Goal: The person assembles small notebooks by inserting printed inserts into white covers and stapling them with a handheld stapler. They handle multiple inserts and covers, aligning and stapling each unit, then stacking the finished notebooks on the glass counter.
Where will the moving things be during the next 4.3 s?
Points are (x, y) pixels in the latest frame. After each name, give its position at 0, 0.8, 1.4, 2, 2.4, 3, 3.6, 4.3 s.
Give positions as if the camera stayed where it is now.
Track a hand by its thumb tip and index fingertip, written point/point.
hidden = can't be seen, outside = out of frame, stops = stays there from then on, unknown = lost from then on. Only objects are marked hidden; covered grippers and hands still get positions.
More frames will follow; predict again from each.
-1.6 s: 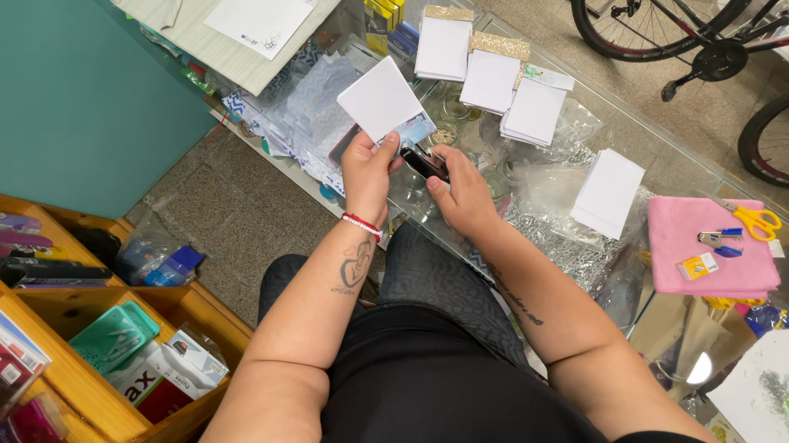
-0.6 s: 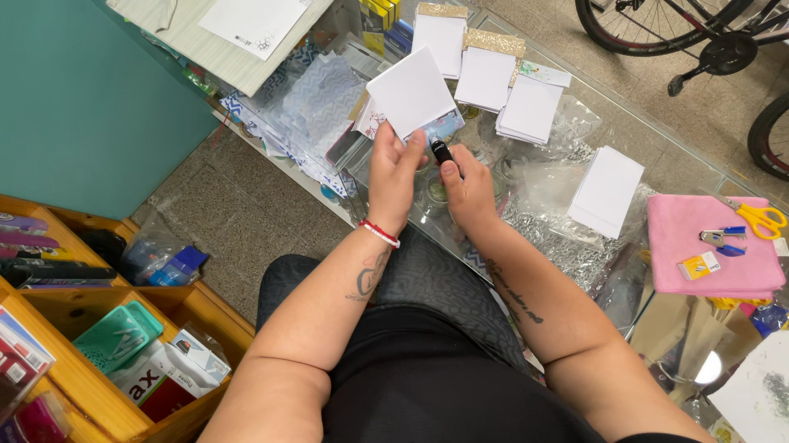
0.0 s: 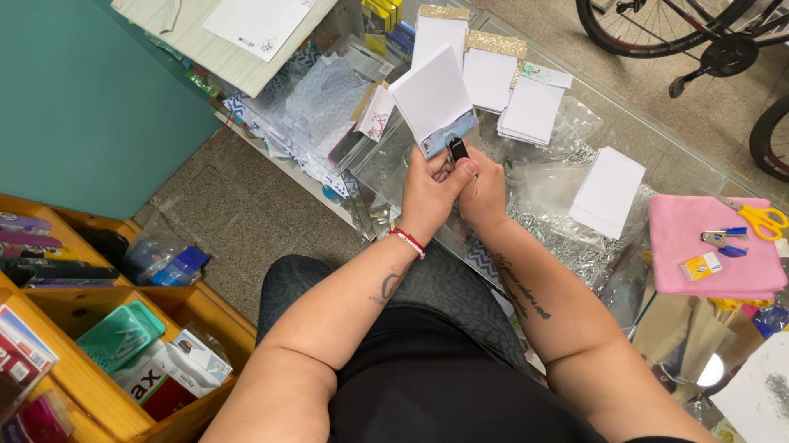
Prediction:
black and chrome stapler: (457, 150) (440, 152) (429, 167) (452, 167) stops
notepad with blue header: (434, 101) (396, 79) (417, 107) (451, 153) (545, 93) (537, 100) stops
left hand: (475, 166)/(441, 138) (398, 132)/(398, 125) (404, 137)/(396, 123) (433, 165)/(441, 144) (476, 229)/(482, 220) (473, 224)/(483, 217) stops
right hand: (460, 157)/(455, 173) (438, 164)/(451, 144) (421, 184)/(444, 154) (472, 152)/(469, 148) (563, 98)/(575, 92) (616, 164)/(619, 130) (615, 181)/(625, 156) (617, 182)/(630, 161)

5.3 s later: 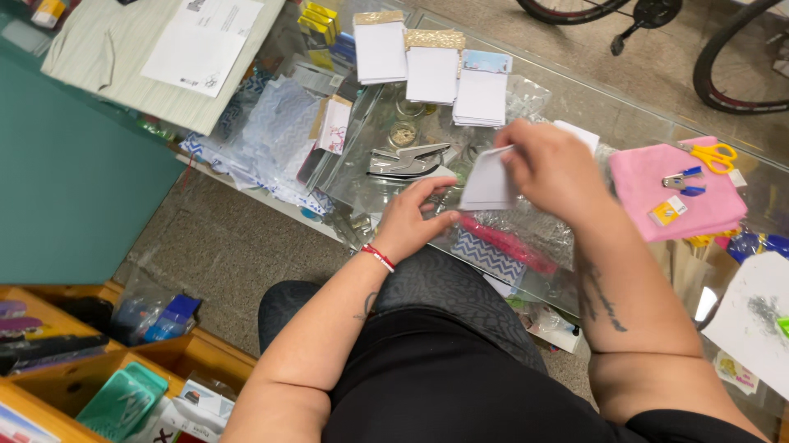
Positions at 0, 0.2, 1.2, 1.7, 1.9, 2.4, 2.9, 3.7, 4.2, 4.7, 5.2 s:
stack of white paper sheets: (489, 181) (431, 196) (404, 180) (398, 175) (400, 179) (396, 184) (396, 188) (400, 197) (399, 198) (402, 198) (403, 183)
pink patterned header strip: (334, 126) (334, 126) (334, 126) (334, 126) (334, 126) (322, 119) (363, 140) (391, 170) (388, 173) (396, 172) (381, 157)
left hand: (455, 216)/(454, 185) (438, 201)/(436, 180) (414, 187)/(401, 164) (396, 184)/(397, 171) (356, 183)/(367, 159) (319, 138)/(305, 123) (339, 146)/(343, 136) (379, 173)/(382, 165) (373, 176)/(378, 162) (388, 175)/(387, 168) (384, 165)/(374, 172)
right hand: (510, 157)/(508, 145) (440, 184)/(433, 177) (417, 167)/(414, 149) (412, 178)/(409, 162) (415, 175)/(410, 165) (411, 177)/(407, 166) (409, 179)/(407, 149) (410, 186)/(414, 145) (408, 188)/(409, 147) (405, 187)/(409, 158) (406, 183)/(415, 148)

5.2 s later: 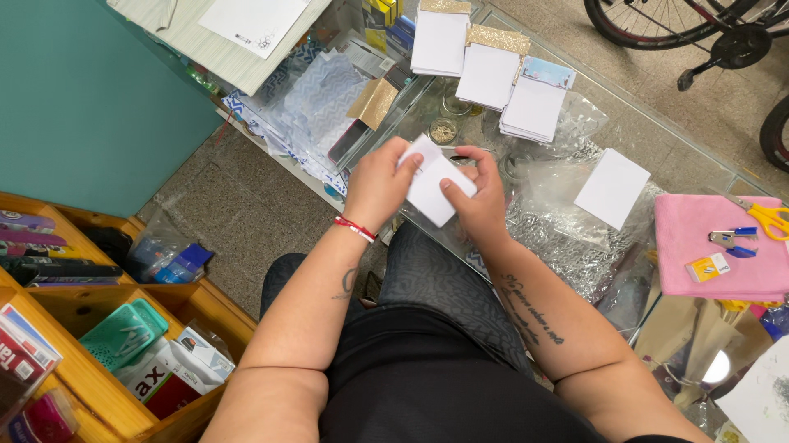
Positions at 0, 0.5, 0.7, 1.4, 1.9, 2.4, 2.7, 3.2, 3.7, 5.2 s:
black and chrome stapler: (454, 153) (454, 153) (454, 153) (454, 153) (454, 153) (420, 167) (420, 165) (435, 157) (446, 154) (445, 168)
stack of white paper sheets: (439, 186) (444, 153) (448, 150) (469, 152) (435, 149) (380, 96) (376, 89) (404, 87) (413, 85) (408, 94)
pink patterned header strip: (419, 153) (406, 149) (408, 149) (431, 164) (417, 179) (399, 134) (399, 127) (423, 125) (434, 125) (432, 135)
left hand: (421, 161)/(409, 166) (412, 143)/(414, 147) (417, 139)/(423, 146) (433, 152)/(438, 149) (404, 181)/(403, 169) (389, 143)/(384, 141) (385, 137)/(382, 136) (410, 135)/(404, 133) (419, 133)/(411, 123) (422, 141)/(420, 140)
right hand: (439, 184)/(457, 150) (448, 173)/(455, 167) (453, 173)/(461, 169) (441, 174)/(443, 176) (434, 180)/(442, 177) (423, 183)/(442, 141) (414, 181)/(437, 154) (434, 164)/(429, 165) (440, 159)/(433, 177) (442, 175)/(441, 170)

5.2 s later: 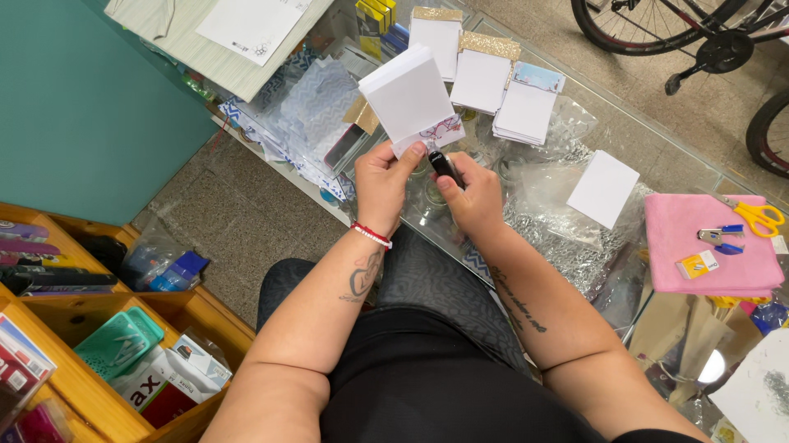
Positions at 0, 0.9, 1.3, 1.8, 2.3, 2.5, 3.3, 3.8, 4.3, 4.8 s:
black and chrome stapler: (444, 166) (425, 173) (428, 175) (461, 140) stops
stack of white paper sheets: (407, 96) (407, 100) (427, 114) (443, 164) (529, 105) stops
pink patterned header strip: (430, 135) (408, 139) (406, 144) (484, 103) (546, 71) stops
stack of white paper sheets: (603, 188) (603, 188) (603, 188) (603, 188) (603, 188) (603, 188) (605, 197) (525, 192) (435, 181) (436, 179)
left hand: (419, 142)/(418, 142) (400, 145)/(395, 133) (397, 153)/(397, 137) (421, 173)/(444, 150) (482, 238)/(483, 236) (476, 231)/(483, 227) (463, 213)/(472, 209) (472, 216)/(479, 189) (437, 188)/(437, 168) (436, 187)/(432, 166)
right hand: (440, 176)/(438, 172) (418, 190)/(438, 156) (419, 192)/(441, 149) (455, 161)/(452, 151) (550, 95)/(561, 92) (546, 105)/(575, 100) (599, 195)/(615, 175) (543, 183)/(540, 164) (444, 190)/(445, 164) (454, 166)/(443, 157)

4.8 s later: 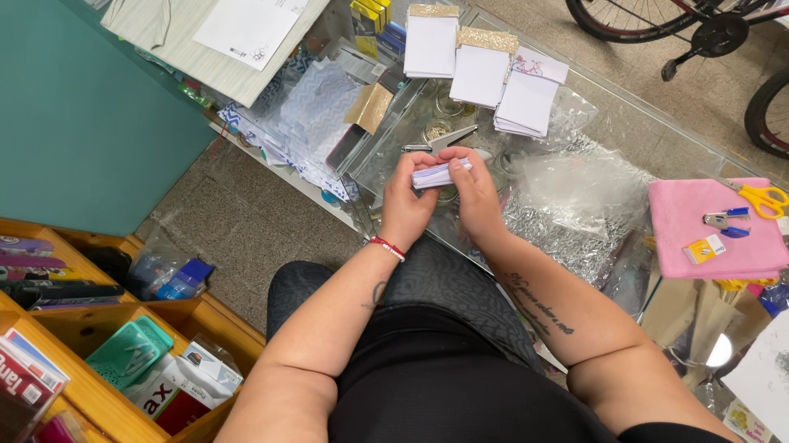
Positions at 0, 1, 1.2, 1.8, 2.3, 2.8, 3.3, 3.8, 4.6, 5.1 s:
stack of white paper sheets: (441, 174) (442, 168) (439, 174) (435, 184) (437, 192) (439, 188) (444, 187) (440, 153) (466, 146) (433, 124)
gold glitter header strip: (369, 107) (361, 100) (378, 110) (417, 157) (423, 164) (419, 159) (427, 156) (399, 144) (418, 148) (437, 162)
left hand: (438, 183)/(433, 161) (356, 120)/(350, 104) (354, 116)/(351, 108) (403, 158)/(410, 144) (421, 172)/(425, 151) (426, 172)/(424, 162) (432, 167)/(421, 165) (409, 139)/(414, 136) (425, 135)/(427, 133) (422, 165)/(413, 166)
right hand: (456, 161)/(444, 152) (443, 167)/(446, 156) (443, 169)/(443, 158) (437, 176)/(435, 167) (435, 180)/(431, 169) (434, 177)/(433, 168) (435, 175)/(435, 167) (443, 167)/(444, 159) (425, 176)/(434, 164) (458, 150)/(451, 147)

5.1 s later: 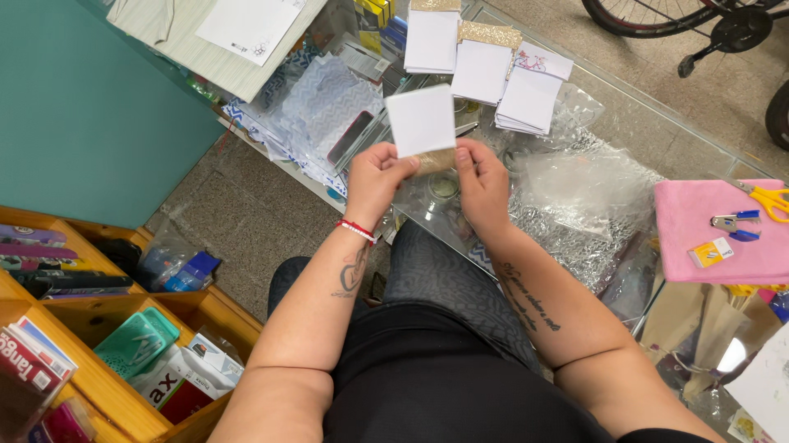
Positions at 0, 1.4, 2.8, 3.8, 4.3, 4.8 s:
black and chrome stapler: (466, 128) (405, 156) (427, 152) (406, 148) (401, 164) hidden
stack of white paper sheets: (422, 123) (381, 92) (420, 95) (373, 72) (391, 93) (412, 141)
gold glitter header strip: (433, 161) (412, 125) (428, 136) (389, 116) (389, 136) hidden
left hand: (418, 163)/(409, 165) (393, 136)/(387, 136) (467, 184)/(438, 177) (369, 119)/(368, 111) (370, 125)/(365, 112) (401, 147)/(398, 91)
right hand: (455, 149)/(448, 146) (410, 158)/(414, 157) (428, 160)/(425, 176) (400, 168)/(429, 144) (408, 181)/(433, 151) (419, 150)/(420, 102)

